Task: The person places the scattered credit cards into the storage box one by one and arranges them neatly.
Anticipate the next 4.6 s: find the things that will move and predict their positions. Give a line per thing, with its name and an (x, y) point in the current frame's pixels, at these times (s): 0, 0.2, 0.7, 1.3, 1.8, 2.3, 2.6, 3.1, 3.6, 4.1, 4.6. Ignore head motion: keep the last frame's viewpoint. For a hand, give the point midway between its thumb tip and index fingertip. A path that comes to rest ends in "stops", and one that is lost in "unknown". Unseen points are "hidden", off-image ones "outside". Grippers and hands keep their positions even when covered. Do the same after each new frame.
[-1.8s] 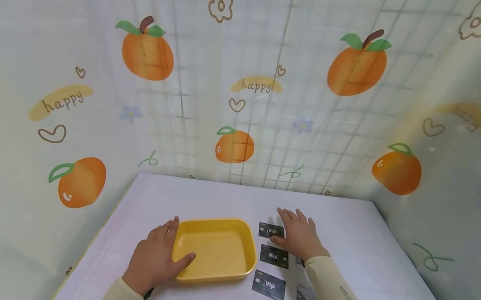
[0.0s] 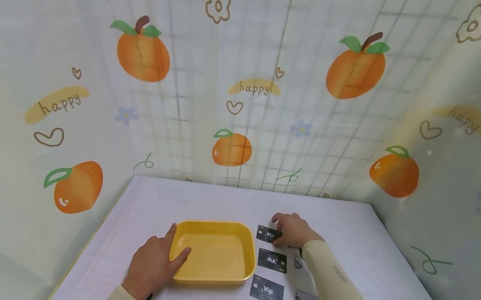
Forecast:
black VIP card: (269, 235) (270, 234) (270, 234) (267, 217) (221, 225) (200, 240) (194, 244) (195, 242) (196, 243) stops
right hand: (286, 230) (287, 232) (286, 232) (282, 216) (239, 223) (219, 237) (214, 241) (213, 240) (217, 241) (247, 225) (286, 243)

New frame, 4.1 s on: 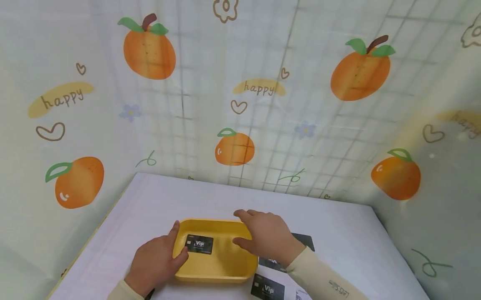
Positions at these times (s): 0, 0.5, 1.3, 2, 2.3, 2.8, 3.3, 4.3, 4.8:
black VIP card: (271, 263) (271, 263) (275, 261) (274, 262) (274, 262) (274, 262) (275, 261) (236, 238) (225, 247)
right hand: (250, 225) (288, 243) (287, 258) (286, 255) (286, 259) (286, 260) (287, 258) (250, 235) (241, 243)

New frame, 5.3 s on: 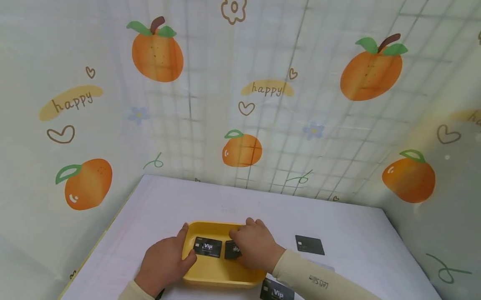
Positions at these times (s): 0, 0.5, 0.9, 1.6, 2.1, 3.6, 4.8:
black VIP card: (277, 291) (277, 291) (277, 291) (277, 291) (278, 293) (278, 294) (234, 243)
right hand: (251, 246) (258, 239) (286, 243) (297, 282) (296, 283) (292, 291) (254, 243)

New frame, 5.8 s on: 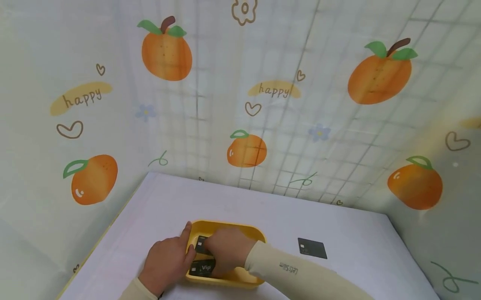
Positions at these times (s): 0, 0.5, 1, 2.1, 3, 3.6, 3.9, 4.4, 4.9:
white card with diamond print: outside outside outside outside outside outside outside (281, 255) (244, 263)
right hand: (227, 262) (228, 261) (270, 251) outside outside outside outside (295, 255) (261, 260)

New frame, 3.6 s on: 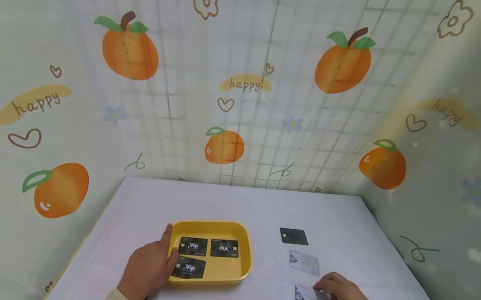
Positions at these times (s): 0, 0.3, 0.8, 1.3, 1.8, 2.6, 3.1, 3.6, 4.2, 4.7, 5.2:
white card with diamond print: (310, 292) (304, 285) (260, 247) (225, 259) (223, 264) (222, 269) stops
right hand: (323, 294) (318, 284) (274, 245) (242, 253) (237, 259) (253, 244) (306, 249) (322, 261) stops

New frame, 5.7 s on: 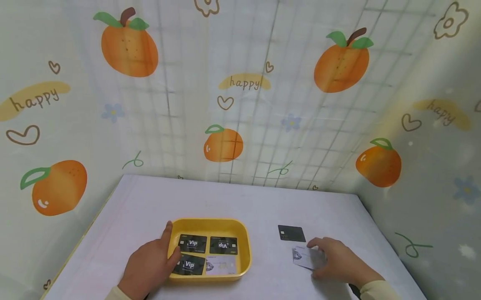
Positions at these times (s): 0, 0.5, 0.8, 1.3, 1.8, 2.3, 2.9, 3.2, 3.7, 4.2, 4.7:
white card with diamond print: (307, 257) (295, 241) (257, 233) (210, 244) (188, 252) stops
right hand: (321, 257) (309, 243) (275, 234) (231, 241) (211, 249) (212, 247) (276, 221) (299, 220) (310, 232) (313, 237) (312, 231)

